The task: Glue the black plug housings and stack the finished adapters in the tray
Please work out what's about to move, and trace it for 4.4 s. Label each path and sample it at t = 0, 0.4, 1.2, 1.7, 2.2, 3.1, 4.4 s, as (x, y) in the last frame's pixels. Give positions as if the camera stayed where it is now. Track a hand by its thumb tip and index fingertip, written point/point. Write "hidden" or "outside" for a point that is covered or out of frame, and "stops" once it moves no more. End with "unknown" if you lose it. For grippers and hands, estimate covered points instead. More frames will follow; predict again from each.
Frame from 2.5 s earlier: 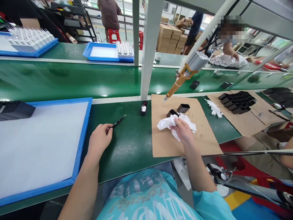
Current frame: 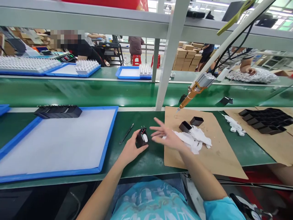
gold glue dispenser gun: (191, 95) (191, 95) (179, 120) (174, 123) (175, 123) (174, 122) (191, 89)
black plug adapter: (142, 139) (137, 146) (138, 148) (138, 154) (138, 154) (141, 148) (135, 147)
black plug adapter: (182, 99) (182, 99) (182, 99) (182, 99) (182, 99) (182, 99) (133, 97)
left hand: (147, 145)/(142, 130) (142, 154)/(140, 137) (140, 151)/(137, 143) (141, 156)/(139, 148) (142, 156)/(139, 148) (144, 151)/(141, 144) (136, 149)/(136, 141)
right hand: (155, 137)/(155, 118) (191, 102)/(202, 92) (162, 128)/(159, 120) (165, 133)/(158, 125) (169, 133)/(159, 124) (170, 135)/(158, 122) (131, 99)/(135, 92)

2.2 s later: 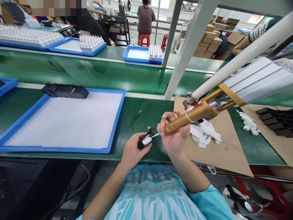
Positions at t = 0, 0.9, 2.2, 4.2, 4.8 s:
gold glue dispenser gun: (197, 114) (194, 112) (213, 78) stops
black plug adapter: (146, 141) (148, 136) (141, 133) (143, 138) (141, 136)
black plug adapter: (205, 86) (205, 86) (141, 82) (153, 107) (153, 107)
black plug adapter: (284, 94) (284, 94) (284, 94) hidden (158, 104)
left hand: (149, 143)/(146, 135) (151, 139)/(148, 132) (143, 136)/(143, 128) (143, 140)/(144, 132) (143, 139)/(143, 132)
right hand: (189, 124)/(175, 114) (189, 126)/(174, 112) (139, 85)/(144, 77) unknown

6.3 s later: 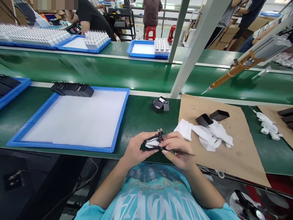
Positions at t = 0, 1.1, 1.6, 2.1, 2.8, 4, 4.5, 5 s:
black metal tweezers: (175, 151) (175, 147) (175, 146) (176, 146) (179, 142) (174, 133) (172, 133) (176, 123)
black plug adapter: (152, 143) (155, 139) (154, 140) (154, 140) (150, 140) (148, 137) (144, 138) (141, 139)
left hand: (157, 149)/(156, 135) (157, 147)/(156, 134) (157, 147)/(156, 135) (156, 147)/(155, 135) (151, 145)/(150, 135) (142, 140)/(150, 131) (148, 140)/(151, 136) (136, 129)/(140, 128)
right hand: (163, 150)/(166, 151) (165, 148)/(168, 147) (164, 147)/(167, 147) (165, 147)/(168, 147) (168, 143)/(171, 142) (171, 134)/(166, 131) (170, 135)/(165, 131) (175, 134)/(168, 134)

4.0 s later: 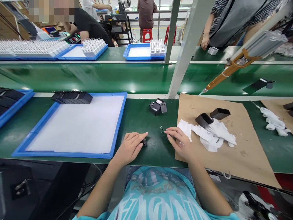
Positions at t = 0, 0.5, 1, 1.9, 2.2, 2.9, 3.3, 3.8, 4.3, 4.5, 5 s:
black metal tweezers: (172, 136) (171, 135) (175, 125) (169, 137) stops
gold glue dispenser gun: (230, 70) (230, 70) (230, 70) (230, 70) (230, 70) (230, 70) (230, 70) (226, 73) (200, 119) (189, 123) (193, 126)
black plug adapter: (143, 142) (140, 142) (137, 143) (95, 127) stops
black plug adapter: (162, 105) (162, 105) (162, 105) (160, 105) (169, 121) (152, 143) (151, 145) (151, 145) (149, 144) (147, 145) (146, 147)
left hand: (141, 144)/(148, 134) (147, 144)/(150, 139) (134, 134)/(138, 132) (114, 124)/(107, 112) (138, 135)/(135, 122) (151, 147)/(153, 131) (154, 150)/(155, 133) (155, 148)/(153, 140) (153, 146)/(149, 137) (151, 147)/(147, 138) (150, 149)/(147, 139)
right hand: (169, 137)/(164, 134) (169, 137)/(163, 134) (175, 135)/(168, 137) (162, 110)/(155, 103) (170, 124)/(162, 118) (163, 133)/(152, 129) (183, 119)/(183, 107) (208, 90)/(222, 76) (181, 126)/(175, 107) (184, 133)/(172, 117) (185, 137)/(173, 126)

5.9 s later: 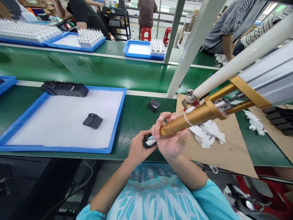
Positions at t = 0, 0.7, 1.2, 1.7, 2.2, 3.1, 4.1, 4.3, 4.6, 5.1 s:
gold glue dispenser gun: (199, 115) (205, 111) (208, 111) (209, 111) (209, 111) (207, 111) (207, 111) (209, 109) (211, 108) (209, 111)
black plug adapter: (150, 141) (142, 134) (144, 134) (146, 134) (148, 136) (109, 124) (96, 92) stops
black plug adapter: (173, 78) (173, 78) (173, 78) (173, 78) (173, 78) (173, 78) (173, 78) (123, 64) (127, 64) (138, 131)
left hand: (155, 143)/(152, 134) (148, 137)/(147, 126) (144, 132)/(149, 128) (147, 136)/(151, 127) (150, 136)/(150, 131) (115, 124)/(109, 117) (109, 81)/(97, 71) (126, 77)/(117, 68) (127, 82)/(123, 73) (143, 138)/(144, 122)
right hand: (186, 130)/(172, 119) (199, 125)/(185, 109) (200, 122)/(187, 116) (201, 122)/(188, 116) (199, 121)/(188, 116) (199, 122)/(191, 108) (202, 122)/(190, 107) (204, 123)/(190, 108) (202, 123)/(190, 106) (199, 124)/(191, 108)

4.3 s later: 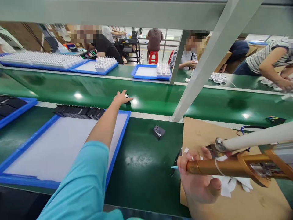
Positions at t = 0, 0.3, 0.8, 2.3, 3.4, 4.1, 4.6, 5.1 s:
gold glue dispenser gun: (229, 166) (231, 165) (228, 165) (226, 161) (227, 161) (226, 171) (223, 180) (222, 180)
black plug adapter: (127, 99) (131, 100) (139, 164) (147, 181) (148, 179) (142, 179) (148, 179) (149, 176)
left hand: (132, 100)/(124, 92) (132, 105)/(129, 96) (144, 177)/(147, 154) (143, 187)/(152, 194) (140, 187)/(159, 177) (145, 184)/(143, 173) (154, 189)/(150, 176) (155, 185)/(151, 173)
right hand: (223, 181)/(201, 151) (220, 179)/(201, 150) (217, 183)/(203, 153) (212, 179)/(203, 152) (210, 177)/(204, 153) (218, 191)/(198, 155) (215, 202)/(188, 160) (216, 201)/(190, 160)

